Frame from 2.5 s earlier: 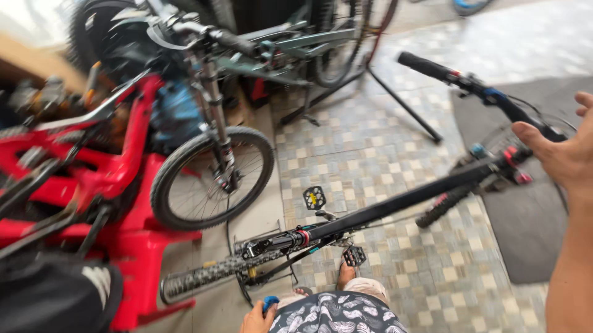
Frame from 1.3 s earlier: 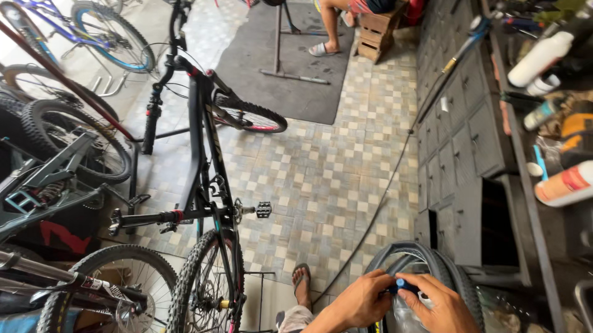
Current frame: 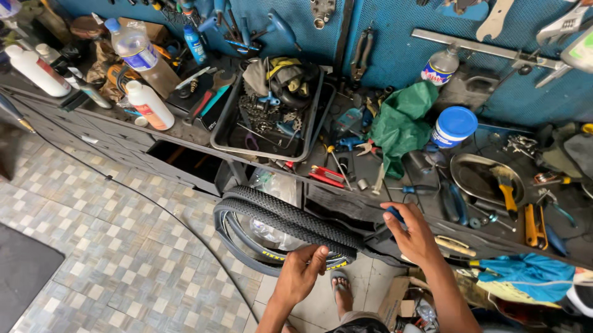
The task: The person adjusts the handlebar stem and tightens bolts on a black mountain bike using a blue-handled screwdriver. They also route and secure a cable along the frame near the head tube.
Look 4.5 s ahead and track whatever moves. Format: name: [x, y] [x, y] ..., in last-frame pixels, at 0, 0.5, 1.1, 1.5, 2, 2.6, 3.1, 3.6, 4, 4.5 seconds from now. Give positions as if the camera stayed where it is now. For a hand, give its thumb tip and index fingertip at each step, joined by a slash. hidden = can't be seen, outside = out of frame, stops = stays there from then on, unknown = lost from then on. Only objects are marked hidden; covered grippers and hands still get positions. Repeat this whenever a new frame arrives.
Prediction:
small blue T-handle hex key: [394, 216] [389, 178] [386, 174] [384, 172] stops
blue T-handle hex key: [350, 142] [350, 142] [350, 142] [350, 142] [350, 142] [400, 112] [416, 123] [410, 179] [419, 185] [409, 187]
left hand: [325, 249]/[320, 267] [382, 226]/[374, 238] [370, 230]/[366, 242] [326, 247]/[325, 259] [318, 220]/[314, 229] [363, 195]/[356, 205] [404, 179]/[400, 178] [382, 190]/[386, 202] [362, 239]/[362, 245] [349, 302]/[338, 291]
right hand: [385, 218]/[383, 206] [390, 181]/[387, 171] [367, 163]/[365, 152] [322, 142]/[320, 133] [374, 138]/[372, 133] [394, 129]/[397, 111] [409, 141]/[412, 117] [413, 188]/[408, 176] [421, 195]/[419, 182] [411, 196]/[409, 183]

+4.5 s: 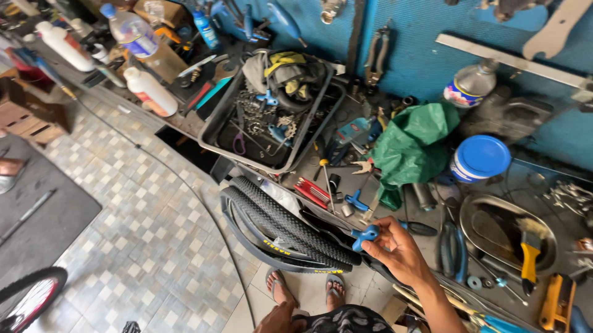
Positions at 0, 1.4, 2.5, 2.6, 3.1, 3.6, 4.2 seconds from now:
blue T-handle hex key: [365, 237] [366, 275] [332, 188] [327, 183] [325, 180] hidden hidden
long blue-handled hex driver: [576, 329] [576, 329] outside outside [461, 235] [252, 209] [161, 240]
left hand: [302, 324]/[296, 308] [311, 294]/[313, 288] [338, 186]/[323, 185] [333, 179]/[319, 174] [323, 166]/[310, 159] [156, 229]/[170, 226] [156, 324]/[159, 328]
right hand: [365, 247]/[371, 229] [363, 273]/[364, 270] outside outside [457, 249]/[464, 223] [259, 220]/[247, 204] [164, 245]/[153, 238]

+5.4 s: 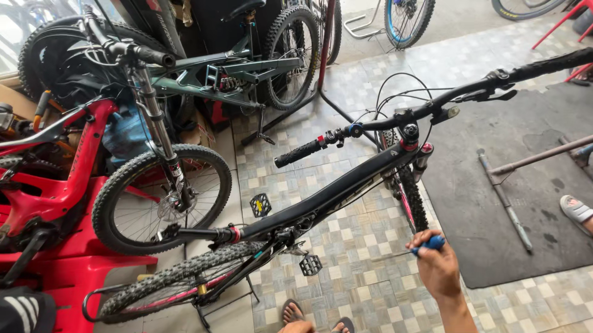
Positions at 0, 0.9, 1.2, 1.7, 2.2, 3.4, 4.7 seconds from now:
long blue-handled hex driver: [430, 244] [465, 137] [447, 129] [439, 113] [433, 106] [422, 90] [414, 96]
thin black bike cable: [347, 202] [347, 202] [347, 202] [347, 202] [359, 111] [372, 105] [376, 105]
left hand: [322, 327]/[317, 326] [402, 140]/[390, 110] [404, 111]/[400, 88] [397, 96]/[391, 83] [383, 100]/[372, 92] [387, 89]/[385, 86] [386, 89]/[382, 82]
right hand: [422, 252]/[425, 243] [448, 126]/[449, 133] [431, 120]/[430, 119] [425, 107]/[424, 105] [422, 100]/[423, 96] [414, 84]/[417, 76] [406, 92]/[406, 82]

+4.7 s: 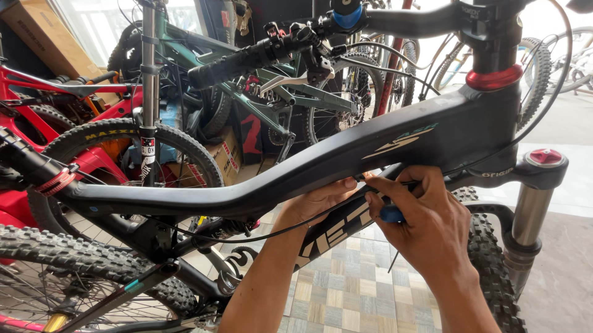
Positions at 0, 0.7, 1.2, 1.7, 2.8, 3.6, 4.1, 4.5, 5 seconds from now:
left hand: [352, 181]/[354, 168] [354, 183]/[353, 174] [352, 180]/[354, 166] [356, 181]/[363, 167] [353, 184]/[354, 175] [349, 181]/[355, 173] [341, 185]/[348, 178] [340, 189]/[348, 180] [345, 201]/[355, 184]

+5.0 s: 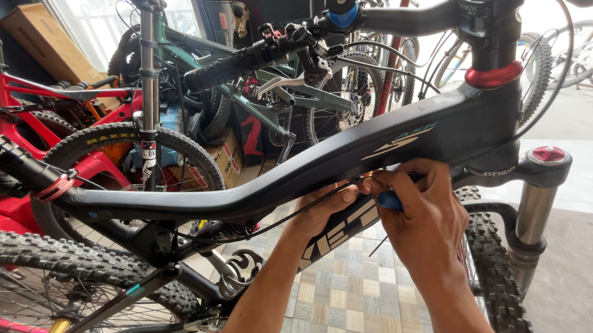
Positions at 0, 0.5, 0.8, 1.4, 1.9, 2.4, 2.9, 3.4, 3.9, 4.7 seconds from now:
long blue-handled hex driver: [389, 201] [448, 258] [424, 274] [396, 255] [385, 255] [377, 253] [372, 255] [381, 250] [375, 252] [374, 250]
thin black bike cable: [341, 187] [337, 188] [338, 186] [334, 175] [333, 181] [337, 185] [339, 184] [342, 183] [345, 189] [320, 186]
left hand: [351, 192]/[362, 176] [347, 198]/[352, 187] [345, 195]/[350, 186] [338, 183]/[339, 172] [337, 188]/[340, 179] [346, 188]/[346, 178] [348, 186]/[350, 177] [349, 183]/[351, 177] [352, 188]/[354, 183] [341, 190]/[343, 176]
right hand: [374, 191]/[381, 174] [419, 236]/[425, 232] [414, 282]/[419, 257] [379, 259]/[399, 240] [372, 260]/[392, 239] [382, 262]/[406, 237] [378, 257]/[358, 246] [389, 264]/[381, 243] [392, 251]/[375, 235] [385, 244]/[361, 240]

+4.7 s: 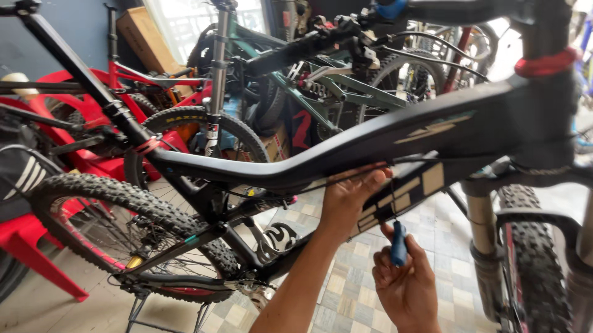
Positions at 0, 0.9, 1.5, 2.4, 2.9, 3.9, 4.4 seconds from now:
long blue-handled hex driver: [398, 243] [244, 199] [215, 133] [225, 146] [232, 151] [229, 151] [223, 136]
thin black bike cable: [371, 168] [285, 156] [221, 110] [219, 127] [223, 136] [231, 137] [231, 127]
left hand: [382, 177]/[384, 164] [202, 144]/[207, 132] [212, 107]/[218, 104] [210, 115]/[224, 109] [233, 130]/[228, 122] [234, 133]/[231, 127] [233, 130]/[228, 123]
right hand: [411, 238]/[386, 231] [235, 185]/[236, 166] [208, 117]/[212, 109] [213, 134]/[221, 129] [220, 140]/[228, 136] [219, 141]/[227, 133] [216, 125]/[224, 126]

